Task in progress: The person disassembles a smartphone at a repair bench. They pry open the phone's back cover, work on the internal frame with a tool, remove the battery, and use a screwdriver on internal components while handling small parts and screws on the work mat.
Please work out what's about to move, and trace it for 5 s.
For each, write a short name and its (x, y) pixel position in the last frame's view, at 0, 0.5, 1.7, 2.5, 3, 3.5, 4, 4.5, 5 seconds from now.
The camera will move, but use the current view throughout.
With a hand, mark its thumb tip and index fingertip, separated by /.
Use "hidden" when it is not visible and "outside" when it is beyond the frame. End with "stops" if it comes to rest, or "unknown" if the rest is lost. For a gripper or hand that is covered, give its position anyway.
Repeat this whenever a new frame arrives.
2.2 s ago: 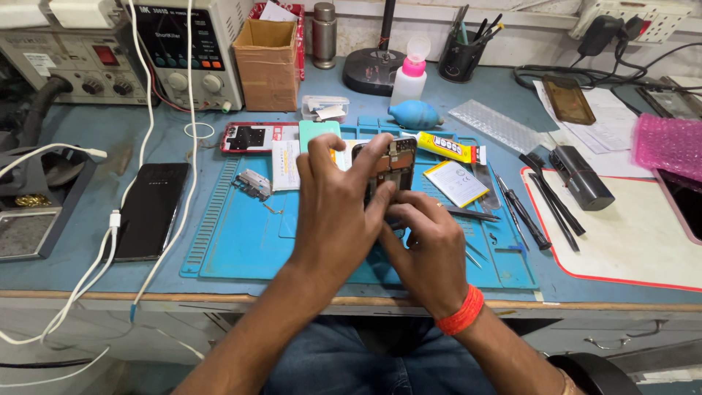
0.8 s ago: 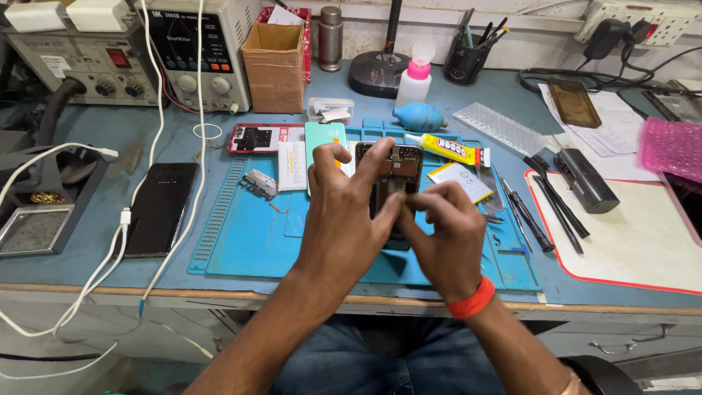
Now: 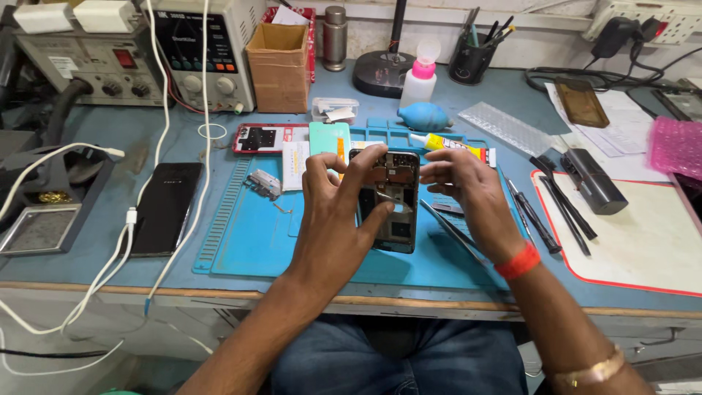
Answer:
opened smartphone frame: (391, 202) (387, 215) (388, 213) (384, 195) (381, 190) (385, 189) (375, 185) (385, 192) (390, 216)
left hand: (386, 211)/(378, 149) (384, 227)/(370, 169) (384, 227)/(376, 168) (379, 208)/(366, 147) (378, 205)/(369, 143) (376, 204)/(364, 143) (367, 199)/(360, 138) (374, 212)/(373, 153) (376, 229)/(377, 184)
right hand: (457, 153)/(429, 158) (354, 157)/(366, 143) (324, 153)/(350, 150) (418, 180)/(441, 156) (398, 188)/(404, 175) (404, 199)/(403, 192) (390, 215)/(393, 207) (382, 231)/(379, 219) (390, 145)/(388, 140)

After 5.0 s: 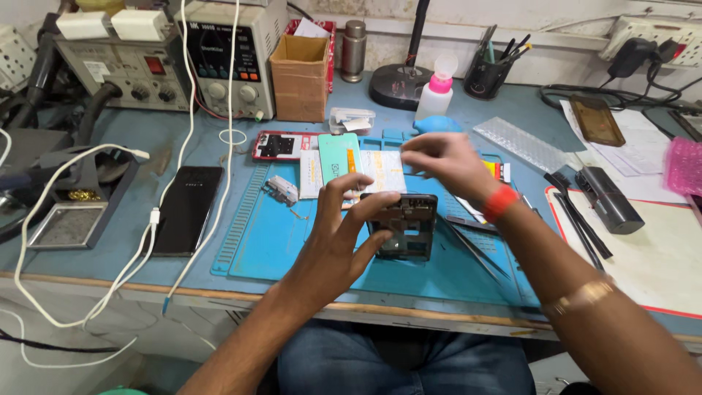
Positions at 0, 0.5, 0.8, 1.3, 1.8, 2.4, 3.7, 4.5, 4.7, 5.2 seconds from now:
opened smartphone frame: (404, 226) (407, 231) (406, 230) (391, 224) (386, 226) (389, 228) (391, 228) (381, 230) stops
replacement LCD screen with green backing: (339, 160) (338, 164) (347, 155) (433, 149) (439, 184) (427, 209) (419, 211) (398, 211) (395, 214) (385, 220)
left hand: (389, 238)/(392, 194) (386, 244)/(392, 198) (388, 239)/(396, 193) (375, 231)/(368, 180) (369, 232)/(360, 184) (373, 233)/(363, 185) (376, 232)/(367, 180) (368, 231)/(355, 182) (367, 230)/(354, 181) (362, 230)/(346, 180)
right hand: (404, 156)/(402, 151) (324, 165)/(356, 166) (343, 154)/(352, 142) (459, 120)/(411, 123) (449, 180)/(426, 144) (451, 223)/(414, 183) (449, 223)/(414, 185) (425, 224)/(391, 189) (419, 227)/(386, 189) (405, 235)/(371, 193)

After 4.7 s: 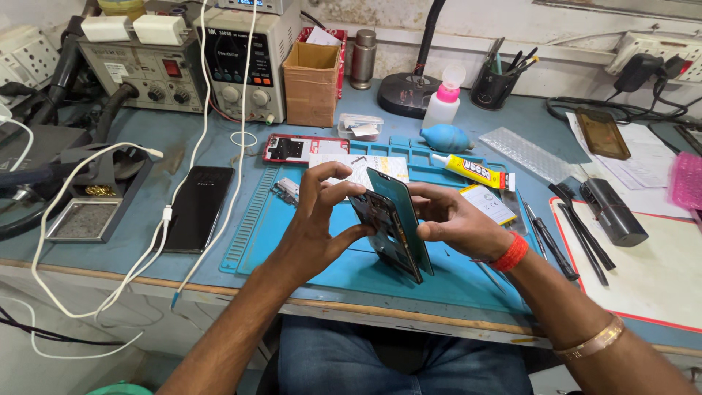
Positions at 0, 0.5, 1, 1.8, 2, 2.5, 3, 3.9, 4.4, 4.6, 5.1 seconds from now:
opened smartphone frame: (385, 234) (382, 233) (380, 231) (378, 232) (378, 232) (372, 233) (391, 199) (394, 185) (396, 190) (399, 190) (406, 203)
replacement LCD screen with green backing: (401, 218) (391, 221) (388, 226) (385, 230) (385, 230) (376, 231) (391, 197) (394, 184) (396, 191) (399, 191) (406, 205)
left hand: (371, 234)/(361, 185) (366, 234)/(353, 184) (367, 232)/(351, 183) (367, 232)/(349, 183) (366, 232)/(349, 183) (364, 235)/(341, 189) (337, 180)/(357, 178) (342, 188)/(349, 174) (342, 194)/(348, 179) (344, 195)/(349, 181) (355, 204)/(361, 190)
right hand: (424, 232)/(392, 195) (409, 240)/(377, 198) (406, 245)/(371, 197) (397, 246)/(366, 200) (397, 245)/(364, 202) (380, 267)/(358, 209) (392, 235)/(381, 184) (500, 168)/(476, 168) (454, 189)/(450, 178) (453, 187)/(450, 177) (433, 204)/(435, 191)

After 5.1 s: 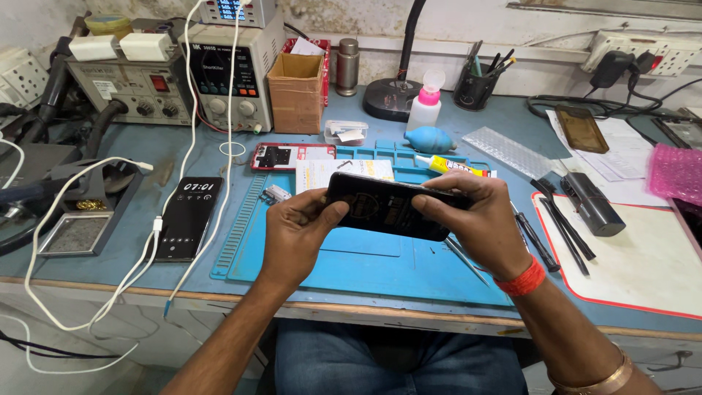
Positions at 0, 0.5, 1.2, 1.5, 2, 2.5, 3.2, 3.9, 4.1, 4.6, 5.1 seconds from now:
opened smartphone frame: (393, 204) (392, 215) (389, 199) (387, 204) (405, 193) (435, 180) (465, 162) (479, 159) (464, 155) (473, 158) (448, 174)
replacement LCD screen with green backing: (393, 206) (392, 216) (389, 199) (387, 204) (405, 193) (435, 180) (465, 162) (479, 159) (464, 155) (473, 158) (448, 174)
white padded LCD packet: (342, 170) (342, 170) (342, 170) (342, 170) (342, 170) (342, 170) (342, 170) (342, 170) (342, 170) (354, 166) (389, 259)
left hand: (343, 207)/(348, 193) (347, 210)/(353, 200) (371, 203)/(369, 185) (368, 205)/(368, 196) (376, 211)/(369, 181) (358, 198)/(365, 185) (431, 259)/(431, 247) (220, 181)/(205, 123) (324, 206)/(325, 149) (329, 207)/(342, 144) (379, 258)/(384, 230)
right hand: (418, 204)/(420, 191) (412, 205)/(408, 199) (418, 194)/(404, 186) (413, 197)/(398, 191) (432, 195)/(423, 186) (459, 180)/(450, 171) (493, 167)/(486, 159) (503, 166)/(500, 153) (491, 158)/(485, 147) (501, 164)/(496, 151) (472, 187)/(476, 170)

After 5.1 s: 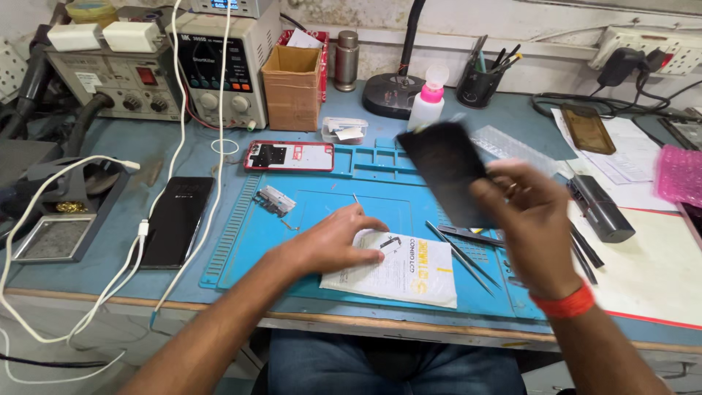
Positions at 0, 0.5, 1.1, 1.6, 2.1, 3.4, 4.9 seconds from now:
opened smartphone frame: (452, 176) (382, 253) (391, 261) (396, 264) (394, 272) (386, 273) (384, 268)
white padded LCD packet: (391, 270) (382, 296) stops
left hand: (378, 261)/(383, 232) (353, 272)/(355, 208) (365, 285)/(364, 236) (377, 246)/(372, 243) (383, 241)/(377, 239) (374, 241)/(377, 228) (363, 274)/(374, 262)
right hand: (476, 189)/(481, 172) (396, 278)/(385, 259) (425, 286)/(419, 244) (399, 243)/(393, 225) (390, 247)/(396, 243) (378, 256)/(384, 245) (384, 250)/(378, 240)

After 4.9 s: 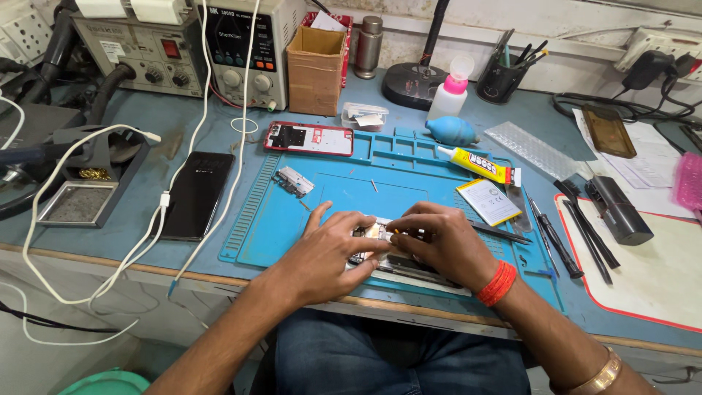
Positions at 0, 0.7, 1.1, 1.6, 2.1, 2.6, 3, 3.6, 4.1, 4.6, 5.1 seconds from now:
left hand: (374, 261)/(385, 251) (368, 264)/(363, 228) (370, 263)/(365, 227) (370, 262)/(365, 227) (372, 260)/(368, 224) (370, 262)/(368, 227) (373, 262)/(368, 224) (386, 244)/(392, 232) (379, 234)/(387, 227) (373, 237)/(381, 233) (375, 237)/(383, 232)
right hand: (396, 239)/(390, 229) (395, 246)/(381, 233) (395, 249)/(380, 236) (397, 248)/(379, 236) (383, 253)/(380, 242) (391, 251)/(384, 237) (394, 260)/(385, 246) (415, 261)/(417, 254) (411, 259)/(405, 249) (404, 256)/(402, 248) (408, 260)/(406, 255)

